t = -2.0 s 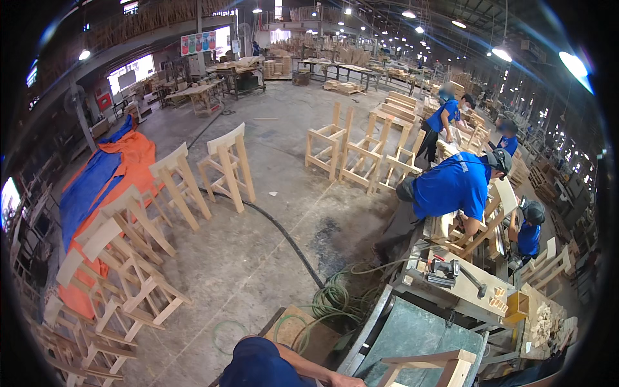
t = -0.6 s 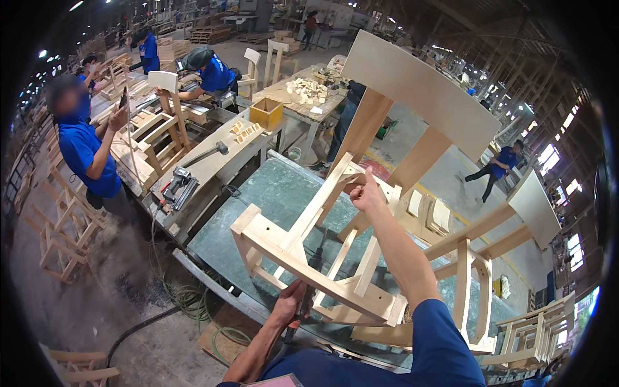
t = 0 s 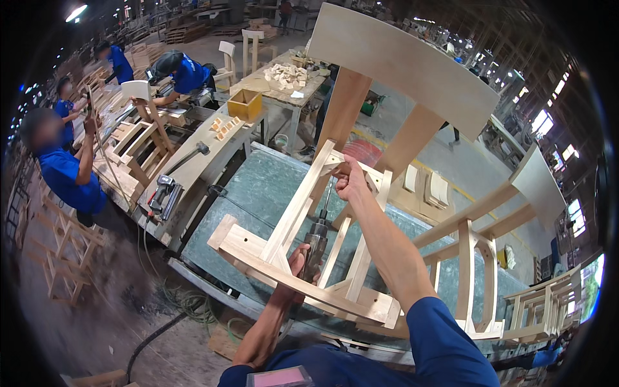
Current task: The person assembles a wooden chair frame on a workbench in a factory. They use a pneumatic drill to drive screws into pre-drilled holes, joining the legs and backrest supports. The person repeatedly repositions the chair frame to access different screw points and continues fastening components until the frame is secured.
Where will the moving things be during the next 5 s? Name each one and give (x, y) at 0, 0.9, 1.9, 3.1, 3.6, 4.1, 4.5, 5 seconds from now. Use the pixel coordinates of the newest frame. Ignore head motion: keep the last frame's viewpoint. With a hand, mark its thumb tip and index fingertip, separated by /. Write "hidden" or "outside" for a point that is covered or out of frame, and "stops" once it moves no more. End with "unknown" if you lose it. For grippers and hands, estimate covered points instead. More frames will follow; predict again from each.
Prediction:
pneumatic drill with air hose: (314, 248) (317, 238) (316, 235) (321, 233) (309, 246) (260, 328) (244, 343) (264, 371)
wooden chair frame: (334, 208) (335, 207) (335, 208) (337, 206) (328, 205) (270, 225) (244, 250) (265, 249)
left hand: (298, 253)/(309, 246) (302, 238)/(313, 232) (303, 230)/(312, 229) (306, 228)/(316, 225) (304, 254)/(310, 249) (269, 336)/(269, 321) (259, 354)/(254, 340) (274, 378)/(271, 364)
right hand: (345, 153)/(342, 164) (346, 153)/(345, 169) (345, 155)/(346, 170) (348, 155)/(348, 171) (346, 153)/(345, 168) (358, 171)/(346, 167) (308, 239)/(295, 235) (296, 309)/(282, 312)

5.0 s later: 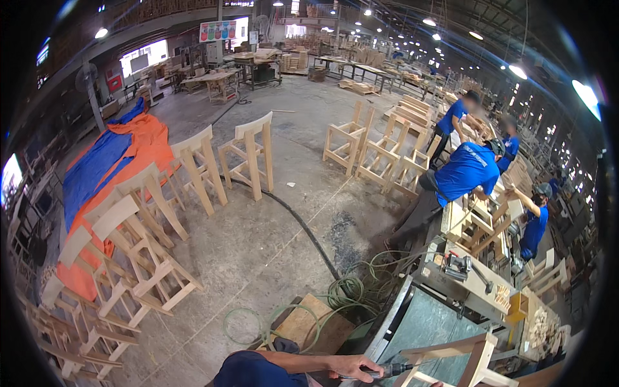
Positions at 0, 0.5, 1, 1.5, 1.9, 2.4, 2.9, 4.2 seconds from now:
pneumatic drill with air hose: (375, 372) outside outside outside outside hidden hidden hidden
wooden chair frame: (469, 360) (472, 375) (473, 379) (471, 384) outside outside stops
left hand: (370, 380)/(379, 377) outside outside outside outside unknown
right hand: outside/(438, 382) outside outside outside unknown

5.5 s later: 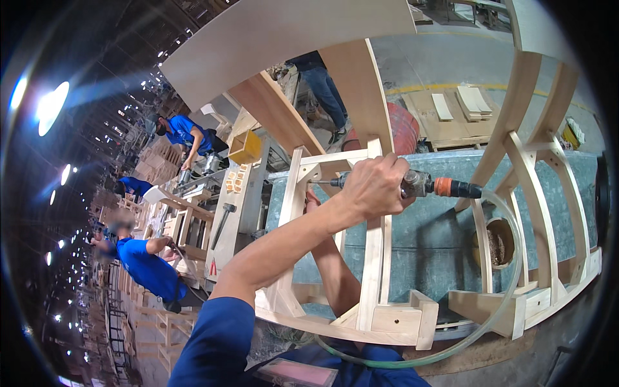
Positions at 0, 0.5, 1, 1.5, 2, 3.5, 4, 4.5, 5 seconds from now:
pneumatic drill with air hose: (399, 184) (400, 181) (417, 184) (213, 265) (208, 308) (238, 298) (245, 298) (245, 298) (237, 240)
wooden chair frame: (334, 193) (336, 189) (340, 193) (350, 194) stops
left hand: (408, 193)/(399, 174) (407, 192)/(397, 173) (423, 194)/(414, 176) (171, 237)/(198, 229) (172, 296)/(188, 286) (190, 287)/(215, 273) (191, 287)/(219, 270) (193, 291)/(220, 273) (191, 205)/(221, 207)
right hand: (313, 191)/(307, 193) (316, 189)/(310, 191) (331, 205)/(326, 207) (360, 300)/(358, 306) (328, 342)/(321, 346) (385, 304)/(370, 302) (384, 303)/(373, 299) (383, 297)/(374, 294) (368, 353)/(364, 344)

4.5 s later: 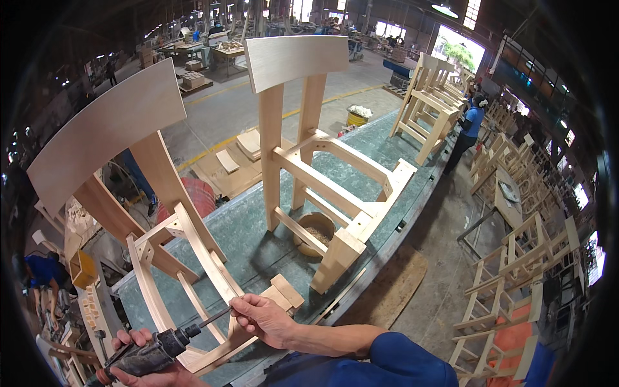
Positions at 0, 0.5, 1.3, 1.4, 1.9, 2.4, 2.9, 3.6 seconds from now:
pneumatic drill with air hose: (150, 355) (117, 313) (162, 270) (163, 268) (169, 266) (179, 266) (186, 269) (191, 272)
wooden chair frame: (174, 253) (174, 253) (204, 291) (208, 289) stops
left hand: (114, 369)/(121, 344) (75, 295)/(95, 289) (124, 229)/(148, 241) (128, 228)/(153, 239) (137, 226)/(160, 239) (151, 227)/(171, 244) (162, 232)/(178, 248) (167, 234)/(184, 251)
right hand: (235, 300)/(229, 304) (274, 351)/(268, 352) (283, 341)/(268, 329) (288, 344)/(274, 327) (288, 347)/(275, 328) (290, 346)/(276, 326) (293, 343)/(277, 324) (289, 349)/(277, 333)

